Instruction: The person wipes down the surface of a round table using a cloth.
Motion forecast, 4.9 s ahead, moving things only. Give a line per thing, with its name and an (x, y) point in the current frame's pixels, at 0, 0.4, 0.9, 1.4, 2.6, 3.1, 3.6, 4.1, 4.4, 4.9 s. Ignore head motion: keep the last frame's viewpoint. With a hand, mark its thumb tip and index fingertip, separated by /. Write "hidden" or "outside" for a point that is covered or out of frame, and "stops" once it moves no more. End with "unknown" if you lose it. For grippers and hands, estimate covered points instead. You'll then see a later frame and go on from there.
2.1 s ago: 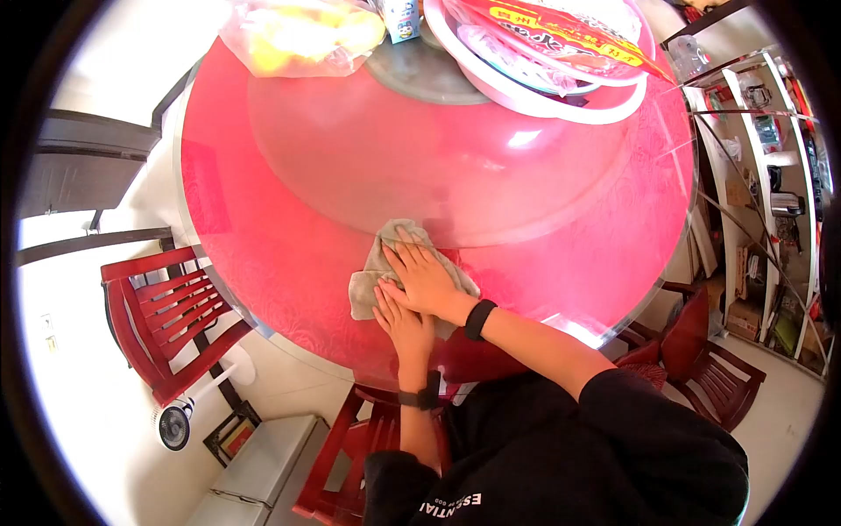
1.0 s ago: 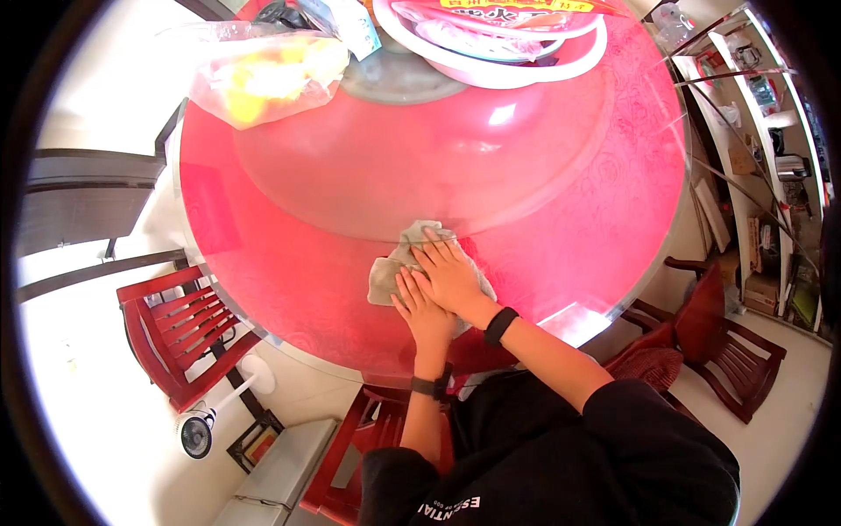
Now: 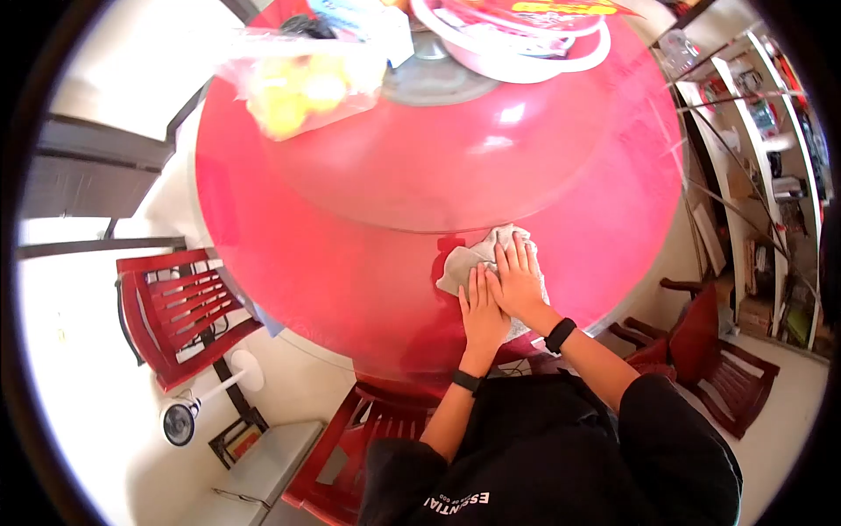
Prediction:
grey cleaning cloth: (493, 274) (370, 274) (336, 318) (325, 280) (554, 309) (589, 302) (650, 229) (673, 139) (665, 106) (644, 62)
left hand: (504, 298)/(485, 269) (392, 294)/(359, 277) (369, 333)/(334, 324) (353, 279)/(322, 268) (677, 313)/(669, 127) (670, 225)/(672, 167) (653, 278)/(648, 237) (686, 181)/(673, 146) (682, 144)/(667, 115) (662, 86)/(649, 70)
right hand: (489, 273)/(500, 244) (356, 278)/(360, 242) (328, 329)/(316, 299) (318, 275)/(310, 260) (559, 308)/(564, 282) (586, 301)/(587, 275) (653, 230)/(652, 210) (679, 139)/(676, 125) (671, 101)/(665, 87) (652, 58)/(643, 49)

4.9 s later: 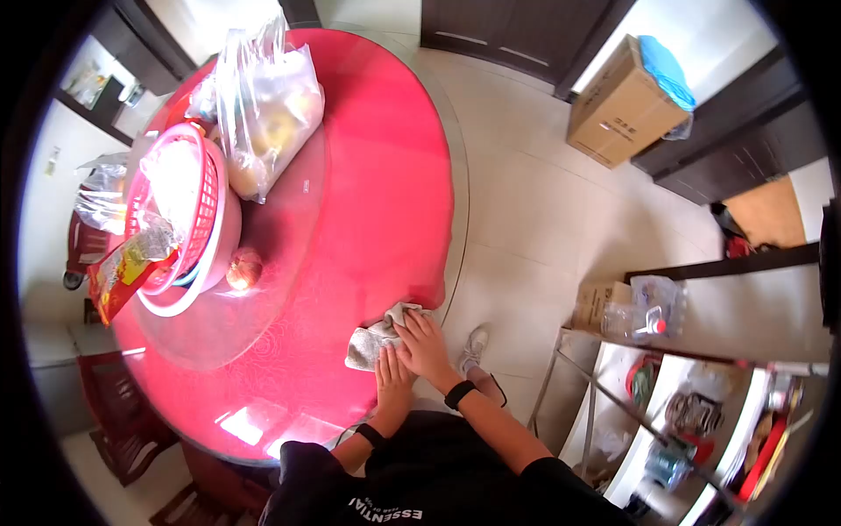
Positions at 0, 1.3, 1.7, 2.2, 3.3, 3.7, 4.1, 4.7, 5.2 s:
grey cleaning cloth: (388, 338) (417, 115) (392, 79) (370, 55) (263, 46) (236, 56) (211, 76) (175, 101) (139, 146)
left hand: (411, 377)/(396, 351) (447, 126)/(429, 120) (420, 79)/(402, 76) (393, 56)/(376, 56) (277, 40)/(265, 42) (251, 50)/(239, 54) (224, 69)/(214, 74) (183, 94)/(177, 100) (146, 139)/(141, 145)
right hand: (402, 343)/(397, 324) (424, 104)/(412, 99) (399, 71)/(386, 71) (371, 44)/(358, 46) (267, 40)/(254, 46) (236, 49)/(228, 55) (209, 70)/(203, 75) (172, 98)/(168, 102) (134, 144)/(131, 148)

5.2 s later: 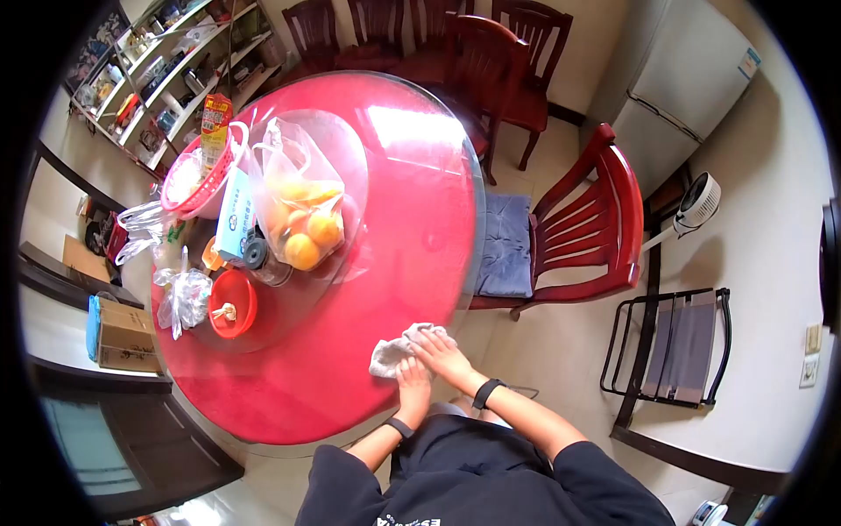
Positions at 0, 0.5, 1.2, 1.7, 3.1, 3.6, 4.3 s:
grey cleaning cloth: (406, 350) (440, 277) (463, 210) (439, 322) (468, 213) (446, 120) (407, 123)
left hand: (423, 377)/(414, 358) (462, 303)/(451, 285) (480, 235)/(469, 214) (445, 345)/(439, 315) (489, 246)/(470, 222) (474, 149)/(456, 129) (447, 138)/(421, 125)
right hand: (426, 359)/(413, 341) (462, 278)/(445, 265) (480, 212)/(474, 193) (461, 318)/(451, 307) (455, 221)/(473, 193) (443, 128)/(446, 106) (402, 126)/(395, 117)

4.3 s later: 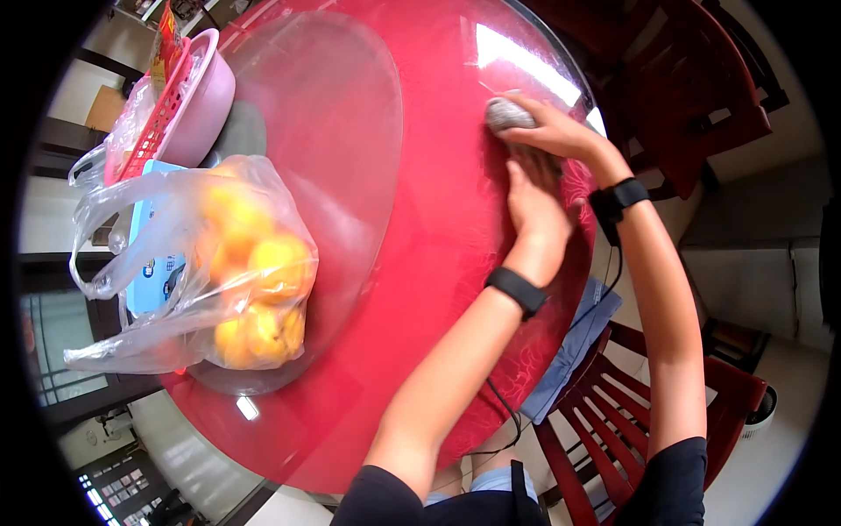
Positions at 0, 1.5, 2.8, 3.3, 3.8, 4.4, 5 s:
grey cleaning cloth: (518, 128) (352, 384) (427, 210) (418, 209) (577, 108) (430, 276) (413, 370)
left hand: (577, 202)/(542, 147) (415, 442)/(380, 404) (486, 292)/(443, 242) (477, 295)/(446, 238) (618, 182)/(590, 143) (481, 351)/(456, 309) (484, 425)/(440, 391)
right hand: (504, 134)/(499, 97) (341, 409)/(341, 359) (415, 193)/(407, 165) (395, 233)/(407, 169) (565, 115)/(582, 85) (407, 300)/(412, 244) (405, 399)/(389, 352)

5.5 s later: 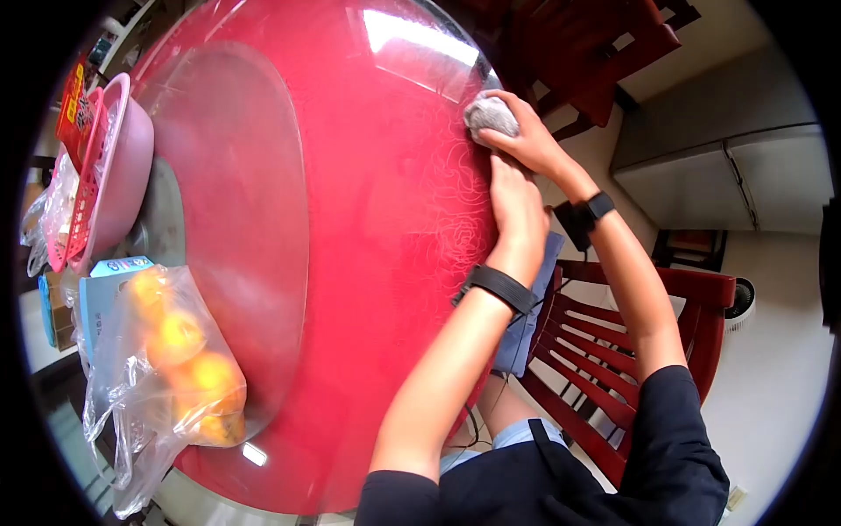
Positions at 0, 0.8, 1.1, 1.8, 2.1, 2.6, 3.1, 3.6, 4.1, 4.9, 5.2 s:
grey cleaning cloth: (491, 121) (407, 480) (347, 516) (470, 410) (458, 343) (333, 435) (351, 524) (410, 501) (445, 446) (321, 521) outside
left hand: (545, 213)/(515, 174) (464, 505)/(444, 489) outside (450, 421)/(436, 412) (445, 394)/(431, 378) (363, 461)/(356, 459) outside (431, 517)/(424, 506) (479, 475)/(469, 464) outside outside
right hand: (484, 134)/(489, 95) (416, 497)/(389, 480) outside/(332, 513) (487, 409)/(487, 369) (435, 359)/(445, 314) (338, 449)/(299, 431) outside (425, 504)/(397, 509) (480, 459)/(432, 455) (334, 525)/outside outside

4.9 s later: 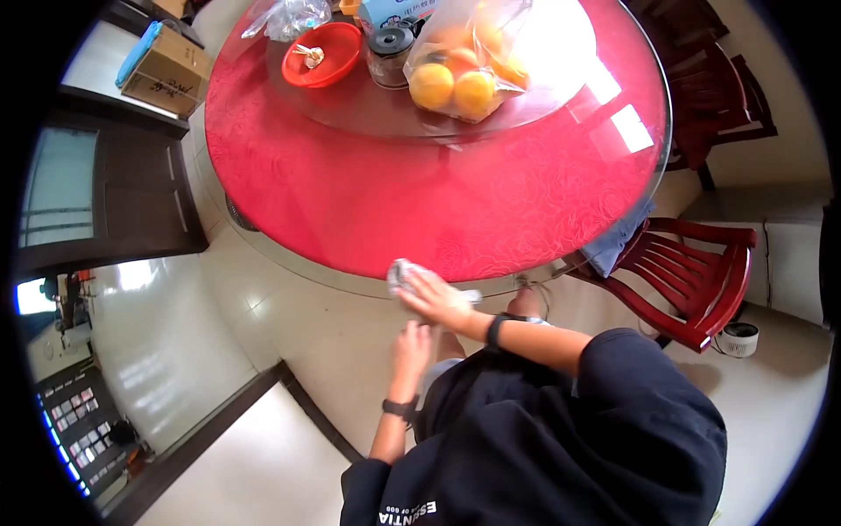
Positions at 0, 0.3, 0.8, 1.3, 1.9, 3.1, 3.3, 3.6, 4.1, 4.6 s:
grey cleaning cloth: (418, 288) (311, 301) (547, 257) (560, 253) (381, 274) (239, 215) (229, 205) (210, 175) (202, 140) (200, 111)
left hand: (426, 328)/(418, 325) (332, 332)/(296, 319) (532, 296)/(549, 266) (524, 287)/(542, 262) (374, 313)/(363, 279) (231, 237)/(223, 207) (222, 229)/(217, 198) (202, 196)/(201, 166) (195, 156)/(197, 130) (190, 123)/(192, 99)
right hand: (422, 307)/(399, 288) (315, 306)/(294, 288) (556, 280)/(553, 250) (550, 287)/(560, 239) (375, 300)/(355, 262) (231, 231)/(226, 207) unknown

